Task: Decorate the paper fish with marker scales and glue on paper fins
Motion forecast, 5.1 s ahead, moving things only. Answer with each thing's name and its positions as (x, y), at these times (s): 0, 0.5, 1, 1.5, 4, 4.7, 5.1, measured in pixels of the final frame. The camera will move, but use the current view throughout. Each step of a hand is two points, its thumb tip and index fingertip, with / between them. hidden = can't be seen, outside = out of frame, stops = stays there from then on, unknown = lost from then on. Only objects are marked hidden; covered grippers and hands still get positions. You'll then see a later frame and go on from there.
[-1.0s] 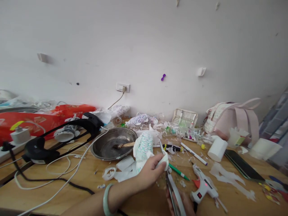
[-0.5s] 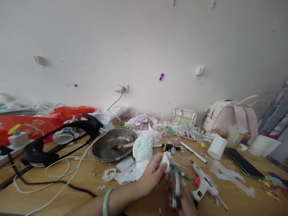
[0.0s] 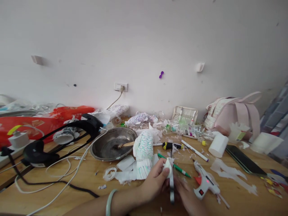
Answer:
grey-handled scissors: (172, 179) (178, 177) stops
small white paper fin: (168, 167) (168, 167) (169, 171) (170, 171) (176, 178) (173, 172) (169, 166)
white hot glue gun: (207, 180) (207, 180) (207, 180) (207, 180) (207, 180) (204, 172) (218, 181)
left hand: (172, 168)/(172, 168) (172, 169)/(174, 168) (173, 172)/(179, 168) (174, 173)/(181, 172) (180, 178)/(174, 181) (176, 171)/(173, 176) (171, 163)/(170, 167)
right hand: (171, 175)/(164, 181) (178, 177)/(176, 171) (173, 169)/(170, 171) (176, 165)/(177, 159) (194, 187)/(199, 212) (198, 180)/(201, 191) (201, 179)/(206, 181)

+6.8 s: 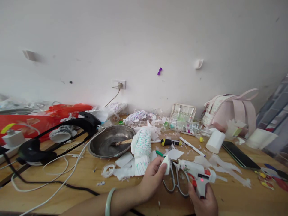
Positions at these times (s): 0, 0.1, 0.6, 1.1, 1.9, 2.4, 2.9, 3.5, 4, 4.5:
white hot glue gun: (201, 174) (201, 174) (201, 172) (198, 172) stops
left hand: (168, 162)/(166, 168) (169, 163)/(166, 170) (170, 165)/(166, 172) (169, 164)/(165, 171) (169, 164)/(167, 172) (168, 163)/(167, 171) (169, 164)/(167, 171) (171, 165)/(167, 173) stops
right hand: (188, 181)/(193, 182) (188, 182)/(193, 181) (188, 179)/(193, 177) (185, 180)/(191, 178) (186, 179)/(191, 181) (186, 180)/(192, 179) (184, 182)/(190, 181) (184, 180)/(189, 179) (187, 177)/(190, 175) (187, 179)/(190, 177)

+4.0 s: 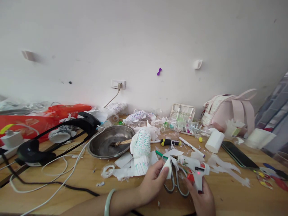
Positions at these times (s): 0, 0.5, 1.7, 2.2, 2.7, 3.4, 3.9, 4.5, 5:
small white paper fin: (167, 167) (168, 167) (167, 167) (166, 167) (165, 165) (165, 161) stops
left hand: (170, 167)/(165, 175) (170, 167)/(167, 175) (171, 165)/(166, 174) (170, 164)/(166, 173) (167, 162)/(164, 170) (165, 159)/(165, 165) (166, 160)/(164, 166) (164, 158)/(163, 163) (165, 159)/(162, 160)
right hand: (186, 177)/(190, 175) (186, 178)/(189, 177) (185, 178)/(189, 178) (183, 179)/(188, 179) (187, 178)/(190, 178) (186, 179)/(190, 179) (188, 181)/(191, 181) (190, 180)/(191, 182) (185, 180)/(189, 178)

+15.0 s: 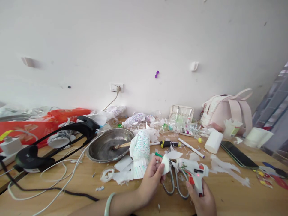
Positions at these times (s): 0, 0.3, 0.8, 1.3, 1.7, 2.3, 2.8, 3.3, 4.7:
left hand: (165, 162)/(163, 165) (166, 162)/(164, 165) (166, 163)/(163, 165) (165, 166)/(164, 169) (165, 171)/(166, 174) (165, 161)/(162, 165) (168, 161)/(165, 166) stops

